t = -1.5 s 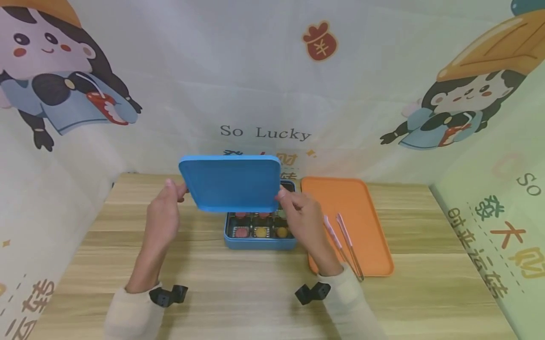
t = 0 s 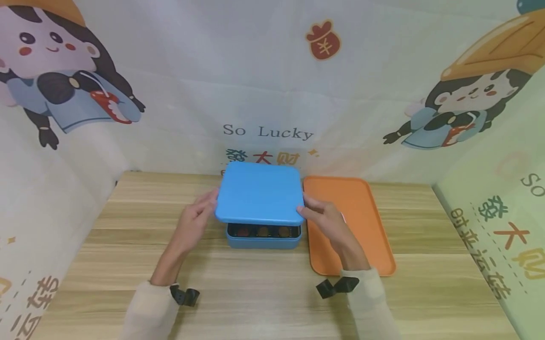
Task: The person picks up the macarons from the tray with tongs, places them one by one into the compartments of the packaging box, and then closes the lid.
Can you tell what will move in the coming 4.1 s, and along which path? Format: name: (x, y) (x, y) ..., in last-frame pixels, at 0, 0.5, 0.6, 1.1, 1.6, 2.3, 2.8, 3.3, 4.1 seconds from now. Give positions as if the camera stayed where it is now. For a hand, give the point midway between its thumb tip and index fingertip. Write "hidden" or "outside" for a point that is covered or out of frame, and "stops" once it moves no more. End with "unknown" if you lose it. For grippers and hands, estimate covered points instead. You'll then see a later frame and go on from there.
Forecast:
blue square box lid: (260, 193) (265, 198) (265, 200) (265, 206) stops
left hand: (217, 194) (225, 204) (226, 205) (227, 208) (227, 208) (233, 198) unknown
right hand: (290, 196) (292, 200) (291, 200) (290, 205) (285, 206) (281, 202) stops

